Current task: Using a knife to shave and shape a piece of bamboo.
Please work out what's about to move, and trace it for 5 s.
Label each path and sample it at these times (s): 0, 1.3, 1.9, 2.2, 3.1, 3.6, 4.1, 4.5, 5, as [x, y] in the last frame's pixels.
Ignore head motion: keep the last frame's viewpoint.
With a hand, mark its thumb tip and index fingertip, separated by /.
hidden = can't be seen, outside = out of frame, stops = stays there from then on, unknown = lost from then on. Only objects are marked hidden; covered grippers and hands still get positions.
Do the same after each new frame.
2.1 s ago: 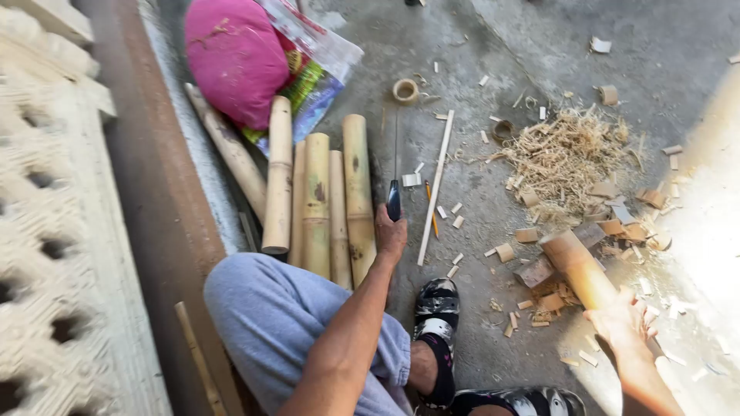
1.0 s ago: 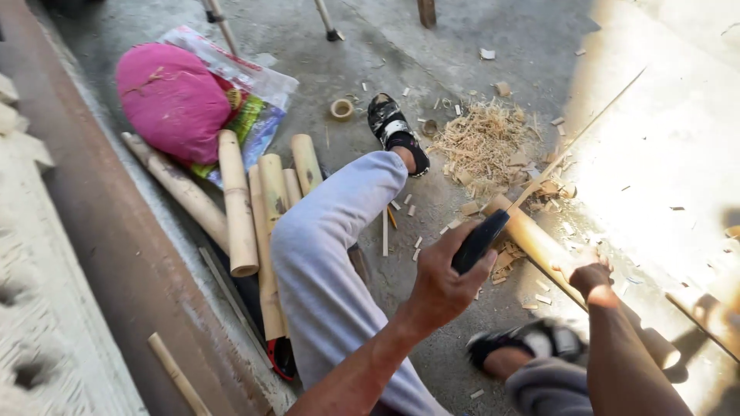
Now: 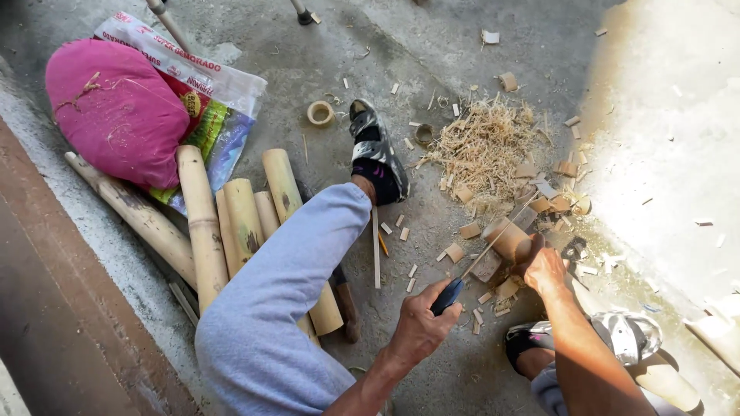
hand saw with dark blue handle: [486, 251] [496, 258] [493, 260] [493, 262] [505, 258] [514, 245] [486, 281] [501, 260] [494, 273]
long thick bamboo pole: [590, 310] [597, 311] [596, 310] [596, 309] [598, 310] [601, 309] [600, 311] stops
left hand: [458, 307]/[450, 284] [472, 306]/[466, 285] [470, 309]/[465, 289] [469, 312]/[463, 293] [479, 305]/[474, 288] [490, 286]/[486, 272] [470, 313]/[463, 295] [480, 299]/[475, 285] [479, 303]/[473, 286]
right hand: [509, 269]/[534, 238] [521, 250]/[535, 243] [529, 251]/[535, 243] [527, 247]/[535, 242] [530, 248]/[535, 241] [530, 246]/[538, 239] [540, 259]/[544, 246] stops

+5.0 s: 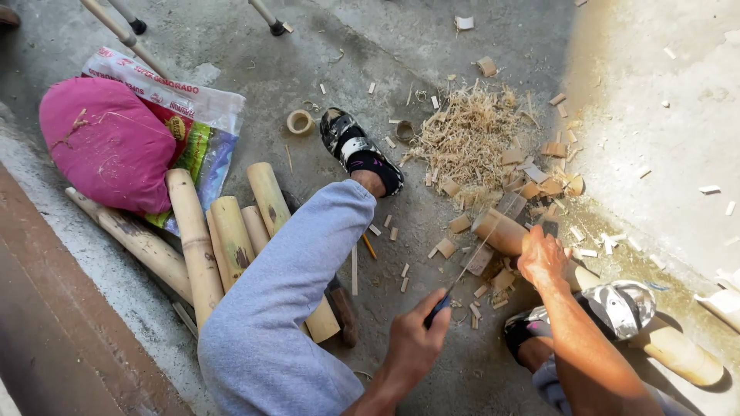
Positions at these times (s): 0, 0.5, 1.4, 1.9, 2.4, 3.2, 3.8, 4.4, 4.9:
hand saw with dark blue handle: [466, 267] [495, 219] [464, 266] [452, 280] [452, 273] [492, 223] [476, 245] [490, 224] [491, 222]
left hand: [451, 300]/[447, 282] [482, 261]/[474, 236] [447, 304]/[444, 283] [439, 311]/[436, 290] [442, 310]/[439, 289] [479, 254]/[474, 236] [463, 281]/[459, 262] [476, 264]/[471, 246] [476, 262]/[471, 244]

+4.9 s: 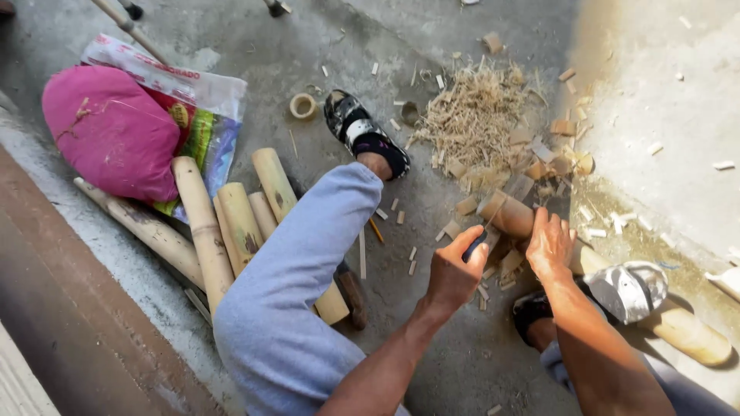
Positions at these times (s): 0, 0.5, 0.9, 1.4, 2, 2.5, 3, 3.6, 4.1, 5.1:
hand saw with dark blue handle: [497, 211] [477, 239] [486, 220] [482, 227] [489, 205] [470, 250] [480, 237] [491, 213] [486, 225] [480, 233]
long thick bamboo pole: [604, 277] [595, 286] [592, 285] [595, 282] [592, 279] [594, 283] [597, 284] [594, 285] [597, 282] [592, 288]
left hand: [482, 251]/[477, 234] [464, 279]/[459, 261] [472, 258]/[464, 241] [464, 273]/[458, 254] [479, 237]/[473, 221] [462, 286]/[456, 266] [468, 275]/[463, 257] [480, 249]/[474, 233] [474, 267]/[468, 250] [471, 264]/[466, 248]
right hand: [539, 239]/[539, 218] [530, 242]/[531, 227] [530, 244]/[532, 225] [531, 241]/[532, 224] [527, 240]/[530, 214] [523, 230]/[528, 225] [528, 235]/[530, 225] [529, 247]/[531, 223] [530, 236]/[531, 219] [525, 235]/[529, 222]

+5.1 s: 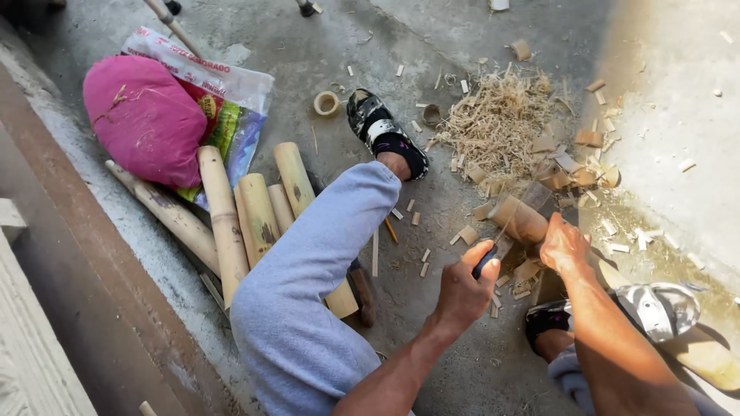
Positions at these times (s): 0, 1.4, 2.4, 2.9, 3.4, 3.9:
hand saw with dark blue handle: [505, 226] [469, 261] [478, 249] [500, 203] [502, 207] [504, 210]
long thick bamboo pole: [619, 294] [608, 283] [606, 282] [606, 282] [606, 279] [606, 287]
left hand: [494, 258]/[490, 241] [458, 298]/[455, 277] [473, 277]/[470, 257] [496, 233]/[491, 215] [490, 244]/[487, 227] [491, 242]/[488, 227]

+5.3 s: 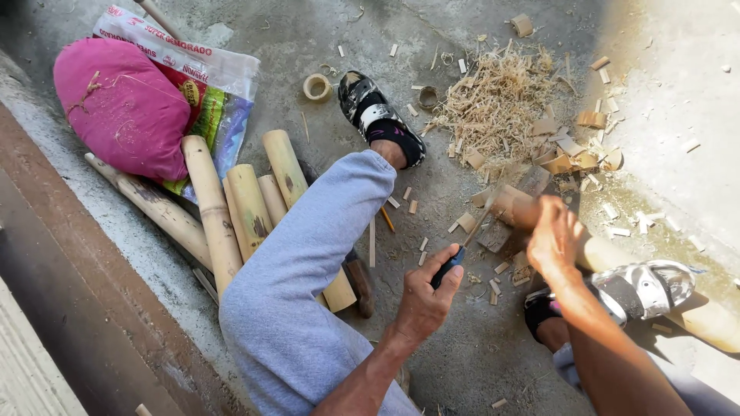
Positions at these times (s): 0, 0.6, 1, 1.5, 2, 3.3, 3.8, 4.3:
hand saw with dark blue handle: [478, 224] [494, 233] [474, 258] [488, 240] [485, 244] [473, 255] [467, 257] [488, 227]
left hand: [457, 270]/[455, 248] [475, 275]/[472, 255] [460, 296]/[458, 275] [477, 275]/[474, 254] [473, 276]/[470, 257] [458, 291]/[455, 269] [458, 296]/[454, 276] [472, 270]/[471, 250]
right hand: [540, 230]/[540, 202] [550, 213]/[554, 211] [548, 219]/[552, 213] [546, 219]/[551, 212] [549, 219]/[555, 210] [546, 223]/[551, 211] stops

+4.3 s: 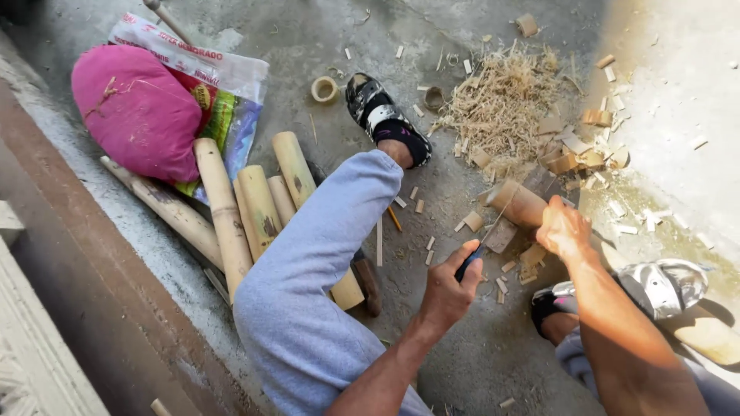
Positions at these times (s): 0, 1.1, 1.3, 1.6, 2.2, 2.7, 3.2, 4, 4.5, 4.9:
hand saw with dark blue handle: [495, 223] [499, 220] [502, 215] [468, 266] [500, 215] [456, 229] [474, 236] [475, 250] [500, 222] [492, 236]
left hand: [480, 265]/[478, 246] [482, 261]/[478, 244] [490, 249]/[487, 235] [453, 299]/[450, 278] [487, 243]/[485, 227] [439, 282]/[435, 255] [447, 290]/[442, 266] [456, 291]/[451, 267] [485, 258]/[479, 240] [475, 278]/[470, 258]
right hand: [549, 221]/[554, 214] [546, 217]/[553, 212] [549, 221]/[554, 212] [549, 226]/[555, 211] [547, 222]/[552, 214] [527, 240]/[551, 205] [535, 222]/[550, 213] [548, 218]/[550, 206] [549, 229]/[551, 210] [542, 229]/[552, 209]

